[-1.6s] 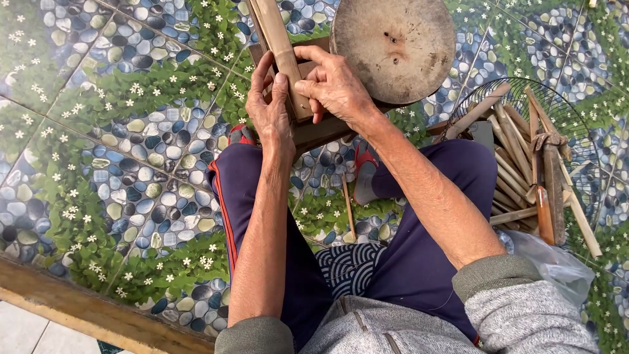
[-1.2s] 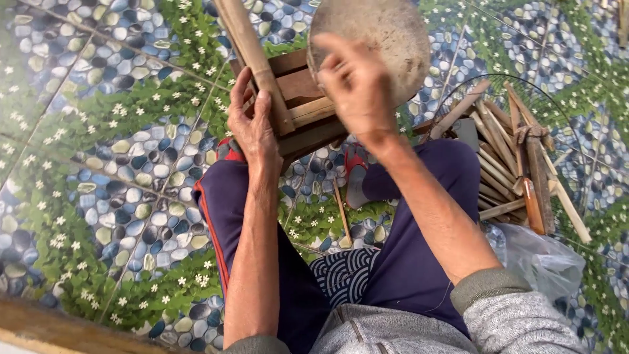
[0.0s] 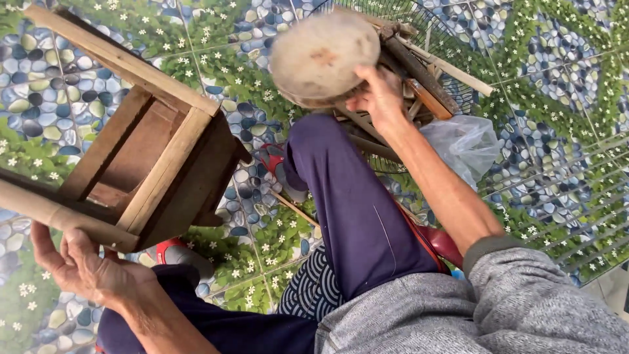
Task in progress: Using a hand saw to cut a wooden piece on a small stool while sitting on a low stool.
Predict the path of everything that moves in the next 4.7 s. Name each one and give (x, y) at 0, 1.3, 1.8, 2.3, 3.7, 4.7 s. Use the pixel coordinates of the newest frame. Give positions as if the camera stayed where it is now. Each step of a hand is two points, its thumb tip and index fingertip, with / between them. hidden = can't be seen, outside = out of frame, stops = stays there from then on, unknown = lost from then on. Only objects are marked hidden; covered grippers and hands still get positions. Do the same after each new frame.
round wooden block: (324, 59) (401, 58) stops
small wooden stool frame: (143, 162) (155, 163) (145, 157) (134, 168) (121, 165) (122, 159)
flat bamboo strip: hidden (364, 114) (318, 59) (164, 70) (137, 76) (127, 66)
left hand: (77, 233)/(38, 225) (78, 237)/(70, 229) (78, 230)/(40, 224) (62, 233)/(34, 226) (35, 206)/outside (44, 197)/outside
right hand: (354, 73)/(355, 68) (370, 126)/(375, 120) (299, 33)/(299, 24) (133, 50)/(150, 43) (153, 97)/(134, 59) (157, 91)/(133, 59)

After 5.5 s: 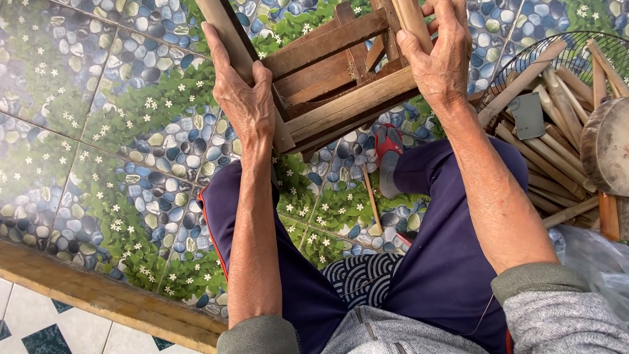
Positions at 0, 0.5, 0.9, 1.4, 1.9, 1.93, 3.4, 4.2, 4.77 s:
flat bamboo strip: (413, 20) (413, 21) (410, 20) (417, 25) (408, 16) (408, 16) outside outside outside
left hand: (251, 70)/(201, 29) (250, 71)/(198, 27) (251, 68)/(197, 27) (253, 53)/(199, 28) (254, 55)/(200, 27) (253, 55)/(199, 27) (260, 58)/(207, 32) (254, 60)/(206, 41) (246, 61)/(211, 48)
right hand: (404, 32)/(418, 6) (405, 30)/outside (408, 23)/outside (428, 15)/outside (402, 31)/outside (402, 31)/outside (416, 24)/(420, 1) (416, 20)/(413, 6) (417, 19)/(415, 7)

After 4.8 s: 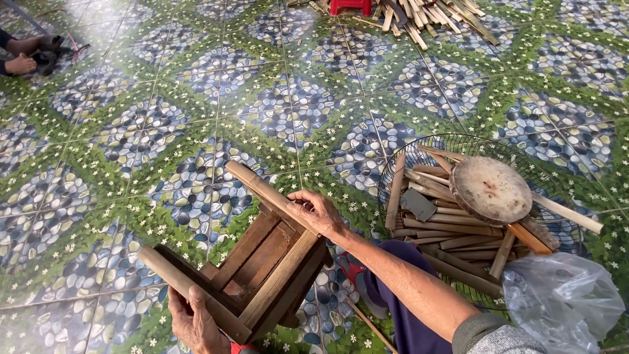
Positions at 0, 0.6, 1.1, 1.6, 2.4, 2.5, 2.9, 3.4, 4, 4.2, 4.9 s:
left hand: (194, 286)/(169, 288) (184, 291)/(173, 290) (185, 291)/(175, 289) (186, 291)/(176, 288) (173, 298)/(174, 290) (174, 298)/(175, 290) stops

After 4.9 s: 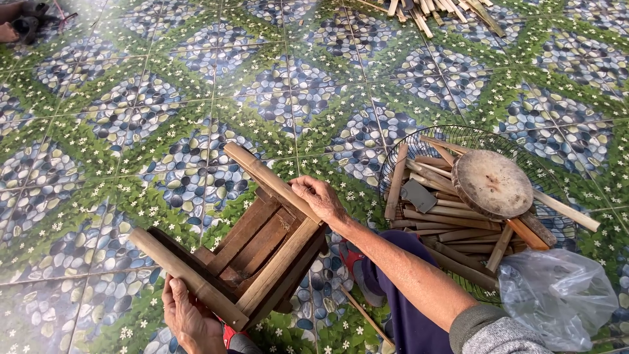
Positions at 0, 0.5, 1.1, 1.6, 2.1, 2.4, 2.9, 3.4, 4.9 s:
flat bamboo strip: (272, 182) (273, 182) (274, 182) (273, 183) (273, 182) (273, 181) (268, 181) (278, 190) (280, 192)
left hand: (173, 281)/(169, 275) (173, 280)/(169, 274) (173, 281)/(170, 274) (173, 281)/(169, 275) (173, 280)/(170, 274) (174, 280)/(171, 273) (171, 277)/(167, 271) (172, 280)/(169, 271) (179, 275)/(150, 270)
right hand: (295, 187)/(292, 191) (295, 187)/(293, 191) (295, 189)/(291, 188) (295, 189)/(291, 188) (294, 189)/(291, 187) (295, 190)/(291, 188) (289, 188)/(287, 188) (287, 192)/(284, 183) (283, 203)/(278, 185)

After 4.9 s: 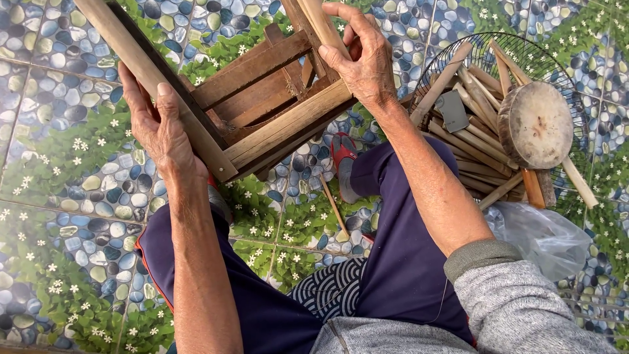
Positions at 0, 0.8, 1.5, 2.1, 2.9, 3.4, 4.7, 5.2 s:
flat bamboo strip: (325, 28) (325, 34) (336, 52) (333, 46) (345, 43) (355, 43) (337, 38) (330, 36)
left hand: (161, 88)/(117, 67) (154, 88)/(119, 71) (147, 94)/(133, 73) stops
right hand: (323, 47)/(329, 12) (326, 48)/(329, 17) (338, 35)/(331, 17) (323, 46)/(326, 18) (336, 37)/(339, 14) (349, 30)/(344, 14) (338, 32)/(335, 15) (332, 34)/(333, 15)

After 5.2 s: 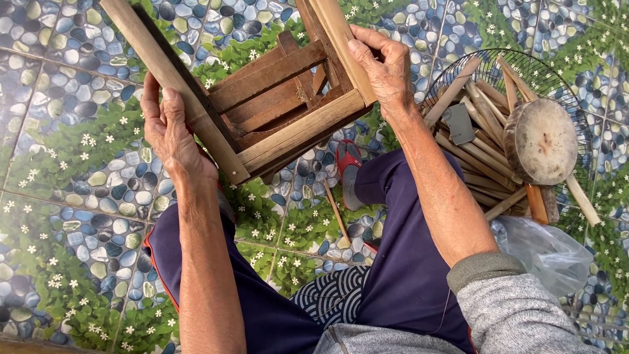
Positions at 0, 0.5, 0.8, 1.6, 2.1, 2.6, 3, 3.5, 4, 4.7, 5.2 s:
flat bamboo strip: (347, 47) (347, 48) (347, 51) (348, 54) (349, 54) (349, 55) (348, 51) (333, 20) stops

